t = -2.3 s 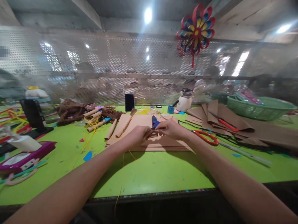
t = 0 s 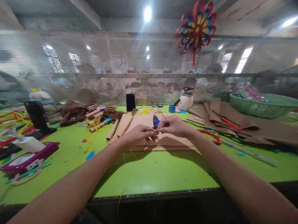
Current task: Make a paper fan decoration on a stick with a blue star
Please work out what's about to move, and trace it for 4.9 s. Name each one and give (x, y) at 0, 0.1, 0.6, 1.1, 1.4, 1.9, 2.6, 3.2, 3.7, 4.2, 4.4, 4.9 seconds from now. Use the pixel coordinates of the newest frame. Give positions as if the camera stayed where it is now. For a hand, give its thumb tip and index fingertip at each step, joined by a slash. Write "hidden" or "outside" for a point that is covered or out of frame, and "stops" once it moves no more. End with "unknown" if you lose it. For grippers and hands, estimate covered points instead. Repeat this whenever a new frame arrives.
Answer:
pleated brown paper piece: (156, 132) (156, 131) (155, 122) (158, 120) (159, 121) (154, 117) (159, 117) stops
left hand: (157, 134)/(159, 139) (159, 134)/(159, 139) (154, 126)/(154, 129) (157, 124)/(157, 130) (158, 125)/(157, 131) (153, 122)/(154, 126) (155, 124)/(156, 131) (154, 127)/(153, 131) (153, 127)/(154, 133) (155, 126)/(155, 132) (152, 127)/(151, 134) (154, 125)/(153, 133)
right hand: (159, 131)/(161, 133) (159, 131)/(160, 132) (166, 110)/(165, 114) (157, 119)/(159, 124) (164, 112)/(165, 117) (155, 117)/(153, 122) (155, 121)/(157, 124) (154, 119)/(157, 122) (155, 121)/(156, 123) stops

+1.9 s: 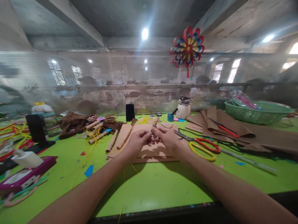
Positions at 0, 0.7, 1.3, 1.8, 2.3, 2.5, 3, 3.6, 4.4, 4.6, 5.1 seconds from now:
pleated brown paper piece: (154, 128) (158, 127) (159, 128) (157, 127) (158, 129) (157, 129) (158, 129) (151, 137) (150, 139) (151, 139) (159, 129)
left hand: (153, 133)/(154, 136) (155, 135)/(156, 142) (154, 138)/(153, 142) (154, 138)/(154, 144) (155, 136)/(155, 143) (152, 137)/(151, 145) (154, 136)/(153, 144) (152, 138)/(153, 146) (150, 140)/(148, 145) (151, 140)/(150, 145) (146, 134)/(151, 137)
right hand: (155, 128)/(153, 133) (155, 131)/(157, 134) (154, 130)/(157, 133) (155, 132)/(156, 134) (155, 132)/(157, 134) (154, 133)/(155, 135) (154, 132)/(156, 135) (154, 138)/(151, 142) (153, 140)/(149, 142) (152, 140)/(149, 141) (158, 130)/(157, 132)

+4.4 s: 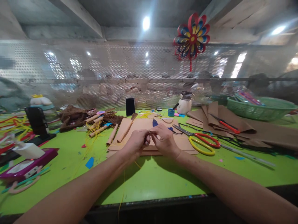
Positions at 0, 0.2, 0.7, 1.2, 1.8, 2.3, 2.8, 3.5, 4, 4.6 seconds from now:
pleated brown paper piece: (150, 133) (151, 133) (160, 123) (154, 125) (151, 130) (137, 134) hidden hidden (144, 137) (149, 134)
left hand: (150, 134)/(148, 138) (151, 134)/(150, 138) (146, 127)/(151, 130) (153, 129)/(155, 133) (149, 130)/(148, 135) (106, 102)/(110, 103) (106, 111)/(108, 110) (110, 113)/(112, 111) (116, 116)/(118, 115) (147, 136)/(145, 138)
right hand: (153, 134)/(149, 135) (152, 133)/(149, 134) (158, 124)/(157, 126) (157, 127)/(154, 126) (156, 124)/(157, 127) (138, 127)/(143, 131) (119, 126)/(122, 126) (115, 135)/(115, 132) (136, 121)/(141, 126) (160, 129)/(164, 135)

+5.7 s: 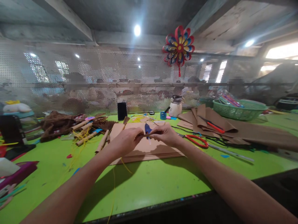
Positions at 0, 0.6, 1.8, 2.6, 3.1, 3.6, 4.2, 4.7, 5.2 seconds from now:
left hand: (143, 137)/(144, 137) (144, 140)/(143, 145) (148, 141)/(147, 147) (149, 144)/(151, 149) (149, 144)/(150, 150) (150, 144)/(150, 149) (149, 144)/(148, 147) (149, 139)/(148, 148) (149, 143)/(148, 148)
right hand: (150, 137)/(149, 137) (153, 137)/(153, 139) (154, 135)/(153, 137) (154, 135)/(149, 129) (150, 137)/(147, 132) (150, 137)/(147, 134) (150, 137)/(148, 135) (151, 137)/(148, 133) (151, 137)/(148, 132)

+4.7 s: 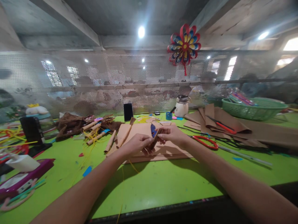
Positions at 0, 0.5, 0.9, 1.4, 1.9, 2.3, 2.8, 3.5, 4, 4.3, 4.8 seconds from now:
pleated brown paper piece: (154, 141) (154, 139) (154, 137) (153, 138) (152, 139) (152, 139) (151, 137) (153, 137) (151, 134) (150, 135) (150, 130)
left hand: (155, 139)/(155, 148) (156, 143)/(155, 147) (156, 139)/(153, 145) (154, 138)/(153, 142) (150, 135)/(148, 140) (151, 135)/(150, 140) (150, 132)/(150, 133) (147, 131)/(148, 134) (143, 128)/(143, 131) (146, 129)/(146, 131) (147, 129)/(149, 135)
right hand: (158, 137)/(154, 133) (158, 137)/(154, 132) (158, 137)/(158, 135) (156, 140)/(156, 139) (155, 142)/(154, 138) (155, 143)/(152, 138) (157, 139)/(155, 132) (154, 144)/(152, 134) (155, 141)/(153, 131) (156, 141)/(153, 129) (153, 140)/(155, 142)

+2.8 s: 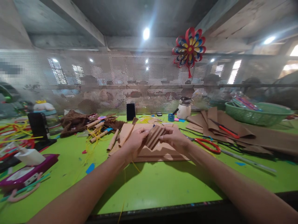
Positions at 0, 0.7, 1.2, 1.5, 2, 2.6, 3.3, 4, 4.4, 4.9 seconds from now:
pleated brown paper piece: (154, 137) (155, 137) (153, 134) (153, 135) (153, 130) (153, 137) (158, 140) (156, 143) (156, 144) (149, 139)
left hand: (153, 132)/(153, 134) (150, 131)/(151, 134) (146, 128)/(146, 131) (149, 129)/(149, 131) (150, 129)/(152, 135) (152, 131)/(154, 132) (152, 141)/(154, 142) (153, 131)/(155, 136) (154, 133)/(155, 137) unknown
right hand: (160, 139)/(158, 133) (157, 144)/(154, 134) (158, 141)/(156, 131) (159, 141)/(156, 129) (156, 140)/(157, 142) (158, 144)/(162, 146) (162, 134)/(166, 136) (159, 135)/(162, 138) (159, 137)/(162, 139) (154, 148)/(158, 151)

